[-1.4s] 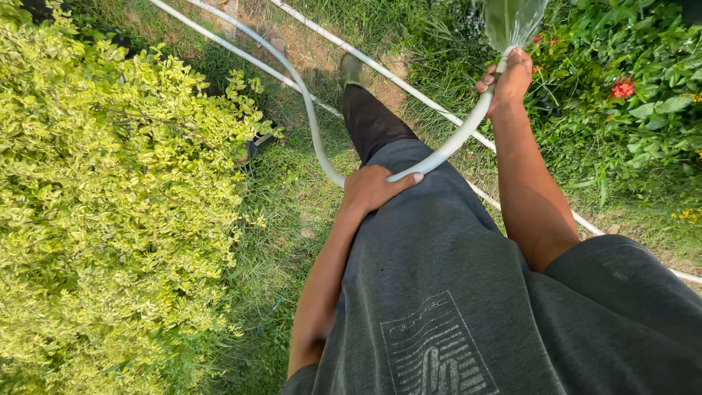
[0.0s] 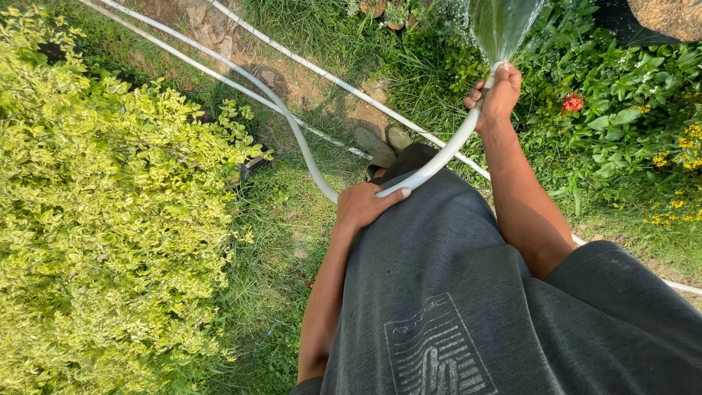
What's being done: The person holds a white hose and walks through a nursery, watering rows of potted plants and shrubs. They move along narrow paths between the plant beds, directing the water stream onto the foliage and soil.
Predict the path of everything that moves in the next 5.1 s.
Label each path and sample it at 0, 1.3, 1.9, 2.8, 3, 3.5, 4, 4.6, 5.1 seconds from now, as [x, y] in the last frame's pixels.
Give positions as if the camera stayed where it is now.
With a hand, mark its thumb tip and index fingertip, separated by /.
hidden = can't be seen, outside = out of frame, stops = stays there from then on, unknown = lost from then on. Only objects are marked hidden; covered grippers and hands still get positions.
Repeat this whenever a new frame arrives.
white garden hose: [432, 167] [433, 162] [432, 160] [436, 167] [435, 169] [415, 178] [419, 173] [418, 167] [419, 164]
left hand: [407, 195]/[385, 208] [412, 192]/[389, 208] [407, 193]/[384, 208] [403, 199]/[380, 212] [402, 203]/[380, 214] [393, 211]/[375, 222] [398, 207]/[379, 221] [395, 204]/[378, 216] [394, 201]/[377, 214]
right hand: [504, 67]/[500, 68] [534, 23]/[526, 23] [525, 22]/[518, 21] [518, 52]/[512, 51] [511, 58]/[505, 59] [449, 62]/[446, 66] [458, 51]/[453, 52] [461, 43]/[457, 45] [472, 35]/[467, 37]

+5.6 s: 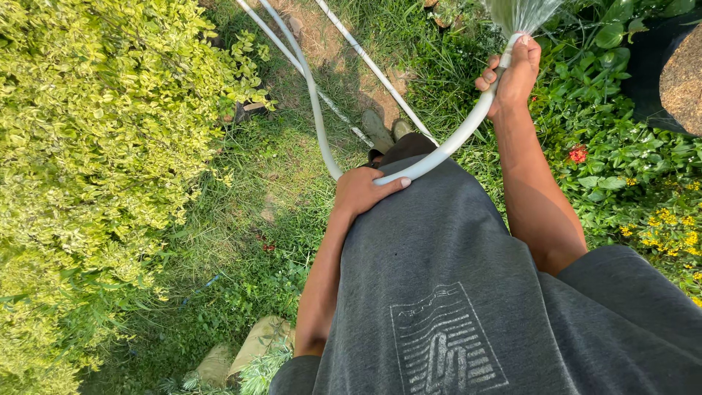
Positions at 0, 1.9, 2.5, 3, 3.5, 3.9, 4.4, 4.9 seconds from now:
white garden hose: [434, 158] [358, 55] [402, 90] [431, 120] [451, 140] [431, 123] [371, 66] [358, 45]
left hand: [407, 185]/[383, 192] [309, 46]/[313, 98] [360, 86]/[363, 114] [398, 122]/[380, 155] [422, 146]/[393, 170] [411, 133]/[391, 159] [348, 73]/[341, 109] [329, 51]/[323, 87]
right hand: [523, 42]/[517, 40] outside outside [469, 25]/[472, 27] [487, 60]/[491, 61] [462, 17]/[462, 21] outside outside

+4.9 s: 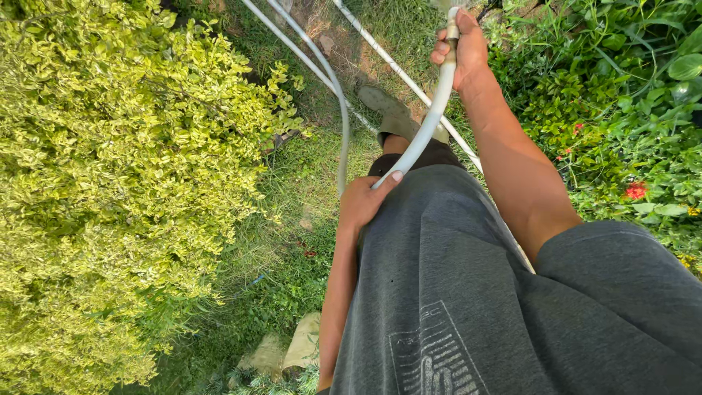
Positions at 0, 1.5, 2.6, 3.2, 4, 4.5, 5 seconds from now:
white garden hose: [418, 144] [472, 209] [482, 225] [484, 225] [503, 217] [480, 223] [476, 221]
left hand: [397, 176]/[386, 191] [456, 249]/[434, 250] [467, 261]/[444, 263] [469, 262]/[446, 261] [485, 254]/[458, 252] [467, 261]/[441, 264] [465, 259]/[439, 264]
right hand: [461, 13]/[454, 16] [513, 94]/[508, 91] [536, 117]/[530, 112] [539, 121]/[533, 118] [585, 113]/[578, 111] [528, 126]/[524, 125] [522, 124]/[518, 123]

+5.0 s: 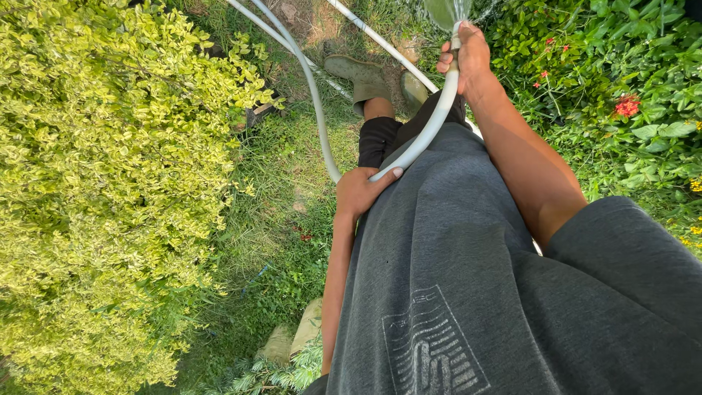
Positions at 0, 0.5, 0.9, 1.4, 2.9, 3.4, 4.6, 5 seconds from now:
white garden hose: [423, 139] [427, 131] [430, 130] [429, 132] [435, 126] [458, 119] [457, 121] [464, 117]
left hand: [400, 172]/[383, 189] [402, 164]/[383, 185] [404, 161]/[386, 181] [404, 161]/[386, 178] [415, 149]/[391, 175] [432, 144]/[405, 165] [426, 145]/[400, 165] [435, 141]/[407, 162]
right hand: [465, 26]/[461, 27] [476, 22]/[472, 23] [478, 26]/[472, 24] [476, 26]/[473, 25] [485, 27]/[482, 29] [542, 13]/[531, 20] [532, 27]/[529, 30] [564, 11]/[555, 16]

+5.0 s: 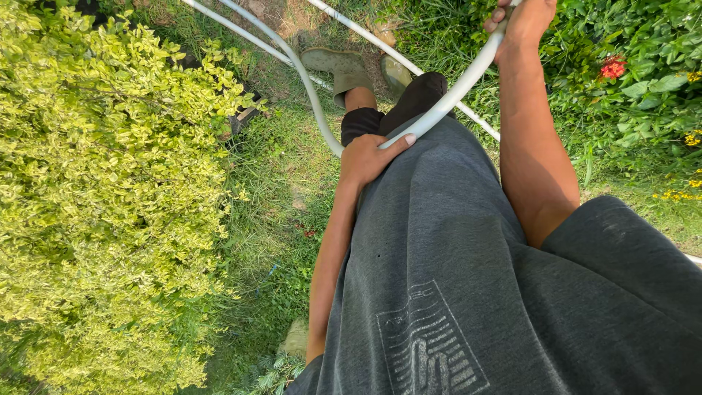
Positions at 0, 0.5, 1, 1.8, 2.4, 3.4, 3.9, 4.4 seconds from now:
white garden hose: [441, 109] [445, 107] [445, 105] [436, 110] [412, 101] outside [475, 56] [387, 138]
left hand: [412, 140]/[390, 161] [408, 145]/[388, 162] [405, 143]/[384, 165] [396, 144]/[377, 165] [363, 111]/[359, 140] [127, 62]/[162, 60] [348, 252]/[381, 230] [447, 252]/[469, 235]
right hand: outside outside outside [507, 20]/[504, 21] [523, 1]/[508, 2] outside outside outside/[196, 3]

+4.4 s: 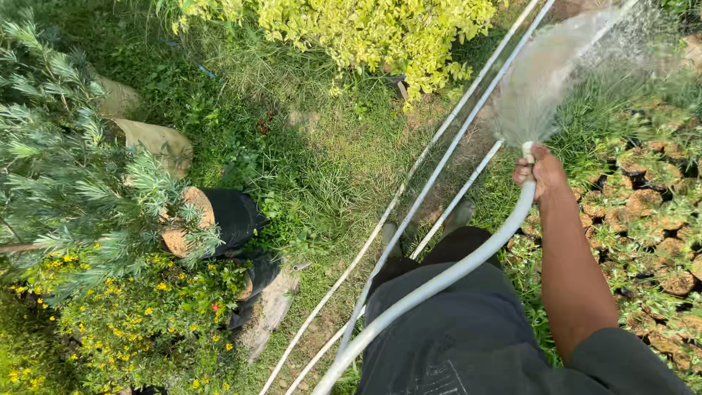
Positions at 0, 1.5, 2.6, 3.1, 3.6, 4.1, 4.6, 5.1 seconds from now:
white garden hose: [428, 290] [290, 39] outside outside outside outside outside outside
left hand: [331, 335]/[341, 346] [193, 70]/[188, 86] outside outside outside outside outside outside
right hand: [535, 143]/[528, 146] outside outside outside outside outside outside outside

